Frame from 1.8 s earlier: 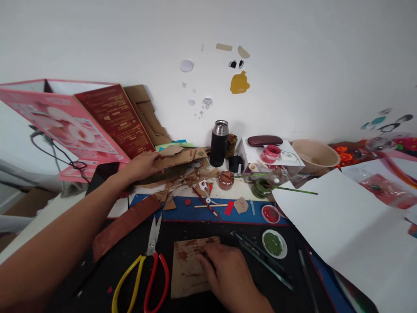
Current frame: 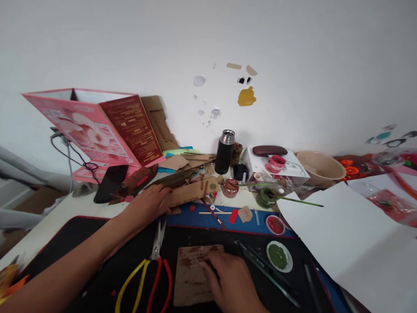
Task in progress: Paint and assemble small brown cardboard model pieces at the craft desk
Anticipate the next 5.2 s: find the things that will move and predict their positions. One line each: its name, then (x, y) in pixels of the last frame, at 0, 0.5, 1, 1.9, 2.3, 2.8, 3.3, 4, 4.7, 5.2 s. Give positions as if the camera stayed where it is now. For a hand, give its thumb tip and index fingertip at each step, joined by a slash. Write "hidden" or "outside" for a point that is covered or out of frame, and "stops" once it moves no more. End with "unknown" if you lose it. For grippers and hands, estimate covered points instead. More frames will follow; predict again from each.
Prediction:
stack of cardboard scraps: (184, 162) (184, 162) (189, 159) (193, 155) (192, 154) (192, 157) (192, 157) stops
left hand: (168, 207)/(174, 194) (171, 184)/(173, 179) (175, 166)/(178, 163) (182, 162)/(183, 163) (180, 153)/(179, 152) (180, 166)/(179, 167) (184, 167)/(182, 168) (183, 167)/(184, 168) stops

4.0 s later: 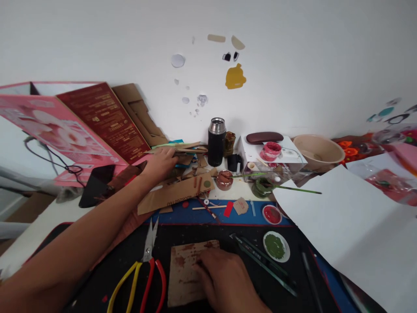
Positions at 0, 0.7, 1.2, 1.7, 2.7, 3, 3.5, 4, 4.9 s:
plain rectangular cardboard piece: hidden hidden hidden (184, 157) (170, 290) (170, 262) (192, 236) (188, 246) (176, 254)
left hand: (173, 162)/(174, 163) (176, 163)/(176, 165) (176, 162)/(176, 163) (172, 158)/(170, 160) (133, 300)/(146, 306) (120, 282)/(131, 273) (107, 187)/(97, 170) (143, 254)/(159, 232) (166, 283)/(166, 287)
right hand: (199, 268)/(198, 272) (200, 267)/(198, 271) (199, 267)/(198, 272) (200, 265)/(200, 271) (178, 236)/(172, 248) (171, 230)/(178, 237) (202, 214)/(208, 226) (199, 220)/(204, 228) (183, 235)/(186, 235)

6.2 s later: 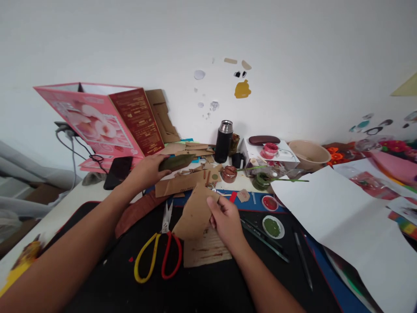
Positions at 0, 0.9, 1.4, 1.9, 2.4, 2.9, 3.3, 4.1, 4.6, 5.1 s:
long cardboard strip with green dot: (185, 183) (185, 183) (185, 183) (185, 183) (185, 183) (185, 183) (185, 183) (193, 178) (197, 176) (188, 158)
plain rectangular cardboard piece: (195, 214) (198, 208) (200, 208) (198, 208) (190, 216) (187, 211) (192, 204) (197, 201) (193, 203) (190, 206)
dark green painted cardboard piece: (176, 163) (179, 203) (172, 205) (172, 205) (164, 207) stops
left hand: (169, 170)/(169, 157) (173, 214)/(174, 195) (167, 213)/(166, 193) (164, 214)/(168, 196) (185, 223)/(184, 224) (181, 216)/(181, 220) (174, 191)/(175, 186) (182, 185)/(188, 178) (184, 186)/(190, 177) (181, 166)/(182, 160)
right hand: (208, 197)/(206, 206) (211, 193)/(211, 206) (215, 192)/(212, 202) (212, 192)/(210, 203) (201, 202)/(202, 212) (195, 211)/(200, 224) (203, 201)/(207, 218) (207, 198)/(209, 215) (202, 203)/(204, 219) (198, 208)/(204, 225)

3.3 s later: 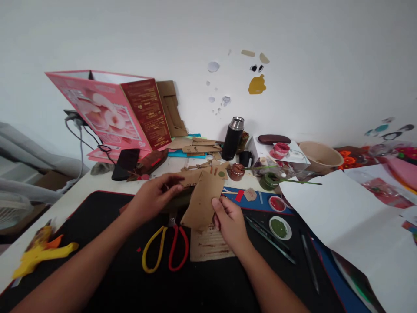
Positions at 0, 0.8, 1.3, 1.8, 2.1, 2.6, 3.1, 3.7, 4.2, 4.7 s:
long cardboard strip with green dot: (192, 177) (200, 174) (205, 173) (196, 154) (199, 156) (194, 161) stops
plain rectangular cardboard piece: (203, 201) (212, 197) (209, 198) (206, 199) (205, 200) (210, 194) (204, 198) (188, 223) (195, 245) (195, 245)
red-brown painted cardboard strip: (125, 208) (125, 208) (125, 208) (125, 208) (125, 208) (125, 208) (154, 194) (148, 175) (183, 185) (216, 193)
left hand: (184, 186)/(184, 181) (189, 181)/(195, 174) (191, 181)/(197, 173) (189, 162)/(189, 156) (190, 165)/(192, 156) (168, 174)/(168, 167) (145, 206)/(149, 191) (143, 189)/(138, 163) (175, 199)/(174, 171) (196, 206)/(196, 176)
right hand: (213, 199)/(216, 216) (218, 196)/(218, 212) (212, 200)/(213, 216) (207, 205)/(212, 222) (204, 207)/(209, 222) (215, 199)/(215, 214) (213, 200)/(214, 214) (197, 214)/(204, 229) (195, 216)/(193, 221) (221, 192)/(223, 211)

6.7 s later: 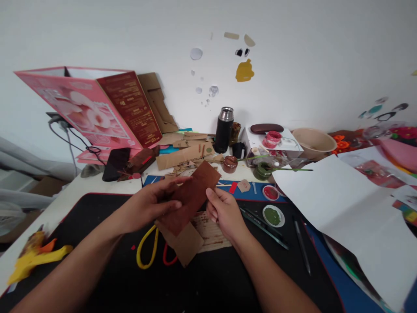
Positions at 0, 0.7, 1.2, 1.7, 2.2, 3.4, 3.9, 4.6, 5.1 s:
red-brown painted cardboard strip: (190, 197) (181, 191) (178, 203) (191, 191) (194, 194) (194, 209) (194, 210) (179, 200) (194, 225)
left hand: (183, 203)/(191, 178) (176, 189)/(180, 174) (180, 191)/(185, 182) (161, 175)/(185, 186) (194, 190)/(196, 192) (197, 199)/(200, 197) (197, 193)/(199, 193) (173, 189)/(185, 180) (178, 221)/(199, 217)
right hand: (207, 188)/(212, 204) (214, 183)/(211, 186) (201, 198)/(196, 192) (206, 193)/(203, 194) (206, 189)/(206, 197) (202, 193)/(197, 198) (201, 194)/(199, 205) (208, 187)/(198, 194) (215, 179)/(203, 187)

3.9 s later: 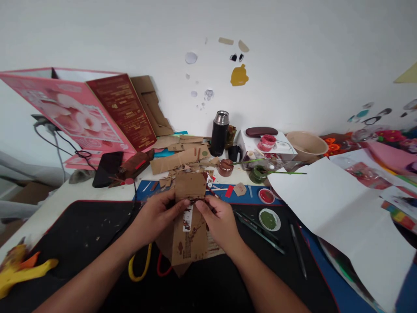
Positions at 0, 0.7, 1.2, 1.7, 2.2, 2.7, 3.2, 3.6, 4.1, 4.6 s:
red-brown painted cardboard strip: (190, 217) (174, 209) (189, 233) (195, 214) (190, 211) (172, 211) (176, 220) (185, 224) (184, 227) (177, 218)
left hand: (192, 200)/(195, 200) (167, 197)/(180, 187) (173, 230)/(195, 225) (170, 205)/(177, 177) (179, 230)/(190, 190) (164, 205)/(180, 186) (171, 225)/(184, 190) (177, 229)/(186, 189) (178, 234)/(185, 192) (168, 218)/(179, 196)
right hand: (196, 201)/(195, 211) (203, 193)/(193, 200) (211, 185)/(198, 193) (217, 183)/(217, 195) (211, 186)/(209, 198) (203, 193)/(204, 184) (198, 199)/(194, 196) (201, 195)/(195, 197) (200, 196)/(194, 199) (195, 199)/(194, 205)

